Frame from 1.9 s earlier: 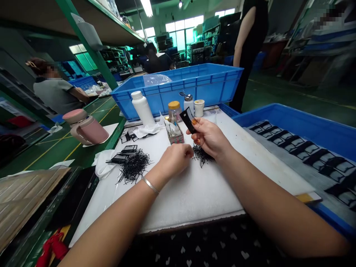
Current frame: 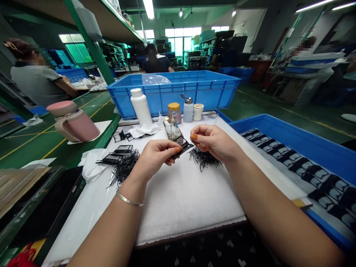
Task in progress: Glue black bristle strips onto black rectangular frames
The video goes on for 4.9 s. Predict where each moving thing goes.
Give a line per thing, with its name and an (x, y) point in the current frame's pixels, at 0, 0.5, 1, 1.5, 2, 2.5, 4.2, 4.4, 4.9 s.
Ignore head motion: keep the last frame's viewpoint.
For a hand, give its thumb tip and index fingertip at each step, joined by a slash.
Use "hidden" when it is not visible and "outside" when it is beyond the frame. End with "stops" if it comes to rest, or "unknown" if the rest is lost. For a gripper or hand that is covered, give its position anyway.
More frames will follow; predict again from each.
black rectangular frame: (180, 146) (186, 152) (185, 148) (182, 145) (178, 144) (177, 139) (178, 133) (176, 134) (172, 136)
right hand: (193, 136)/(194, 138) (183, 141)/(184, 141) (185, 139)/(185, 141) (185, 138)/(184, 140) (185, 142)/(180, 141) (185, 139)/(186, 143) (187, 137)/(183, 137) (184, 140)/(178, 138) (181, 143)/(173, 141)

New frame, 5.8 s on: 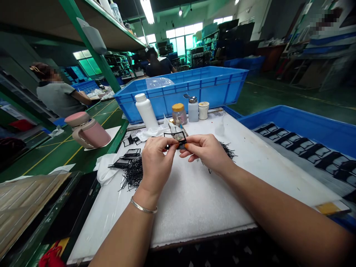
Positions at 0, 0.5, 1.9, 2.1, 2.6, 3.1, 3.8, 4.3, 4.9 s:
black bristle strip: hidden hidden hidden hidden hidden hidden (155, 161) (178, 145) hidden
left hand: (175, 145)/(178, 144) (175, 144)/(178, 144) (178, 143)/(171, 139) (179, 144)/(173, 141) (179, 143)/(173, 140) (160, 136)/(157, 132) (160, 163)/(161, 165) (175, 143)/(171, 144) (176, 146)/(173, 147)
right hand: (185, 146)/(177, 145) (182, 143)/(180, 146) (186, 147)/(179, 147) (187, 147)/(180, 147) (182, 143)/(182, 148) (183, 141)/(187, 147) (184, 140)/(188, 146) (184, 140)/(186, 146) (182, 140)/(183, 144)

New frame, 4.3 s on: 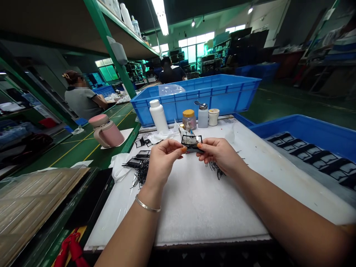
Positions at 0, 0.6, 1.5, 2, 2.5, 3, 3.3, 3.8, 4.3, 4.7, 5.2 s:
right hand: (195, 144)/(197, 151) (194, 145)/(193, 148) (198, 149)/(195, 147) (193, 148)/(191, 149) (193, 148)/(190, 148) (194, 147)/(191, 149) (193, 147)/(192, 149) (192, 150)/(191, 149) (192, 151)/(194, 152) (193, 153)/(193, 153) (194, 154)/(194, 153)

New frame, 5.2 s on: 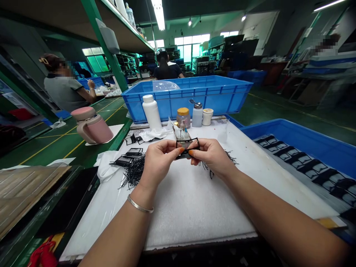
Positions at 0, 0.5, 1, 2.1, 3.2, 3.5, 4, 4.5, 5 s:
black rectangular frame: (187, 147) (187, 147) (187, 147) (187, 147) (187, 146) (190, 146) (188, 144) (185, 140) (187, 158)
left hand: (185, 148)/(182, 148) (184, 148)/(182, 147) (184, 148)/(183, 148) (185, 148)/(184, 148) (182, 146)/(182, 143) (194, 163)/(193, 134) (188, 149)/(196, 139) (180, 142)/(188, 138) (184, 148)/(184, 148)
right hand: (189, 153)/(188, 152) (189, 152)/(187, 150) (189, 153)/(188, 152) (190, 153)/(189, 152) (189, 143)/(188, 150) (192, 143)/(192, 149) (199, 134)/(193, 142) (192, 140)/(190, 147) (189, 148)/(192, 152)

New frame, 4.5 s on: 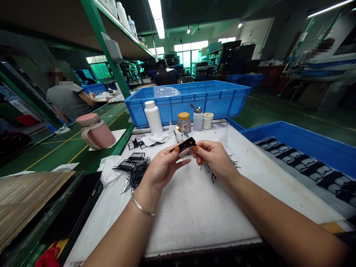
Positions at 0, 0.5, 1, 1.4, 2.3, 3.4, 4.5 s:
black rectangular frame: (186, 145) (188, 162) (191, 150) (190, 153) (189, 164) (188, 160) (186, 161)
small translucent glue bottle: (224, 139) (224, 139) hidden hidden hidden (231, 132) (209, 148)
left hand: (182, 147)/(190, 143) (186, 153)/(185, 153) (186, 153)/(186, 147) (194, 162)/(198, 162) (192, 158)/(196, 170) (186, 156)/(192, 162) (185, 157)/(193, 162)
right hand: (194, 145)/(191, 151) (191, 152)/(193, 156) (195, 145)/(198, 152) (195, 148)/(199, 155) (194, 155)/(195, 159) (223, 132)/(223, 131) (201, 149)/(205, 146)

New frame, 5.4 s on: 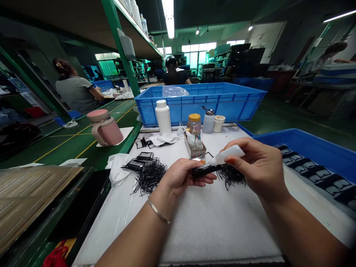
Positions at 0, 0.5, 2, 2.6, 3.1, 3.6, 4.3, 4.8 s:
black rectangular frame: (204, 167) (204, 167) (206, 166) (206, 167) (206, 166) (203, 165) (186, 148) (190, 147)
small translucent glue bottle: (227, 155) (227, 155) (243, 148) (242, 149) (251, 144) (242, 143) hidden hidden
thin applicator stick: hidden hidden hidden hidden hidden hidden (200, 133) (211, 130)
left hand: (204, 162)/(211, 169) (204, 162)/(211, 169) (205, 162)/(211, 171) (206, 162)/(212, 172) (206, 162)/(211, 171) (202, 162)/(206, 166) (188, 146)/(192, 149) (182, 141)/(196, 148)
right hand: (222, 156)/(225, 152) (223, 156)/(226, 152) (237, 148)/(240, 146) (236, 148)/(239, 147) (254, 138)/(249, 139) (235, 143)/(239, 138) (205, 131)/(205, 131) (223, 121)/(219, 123)

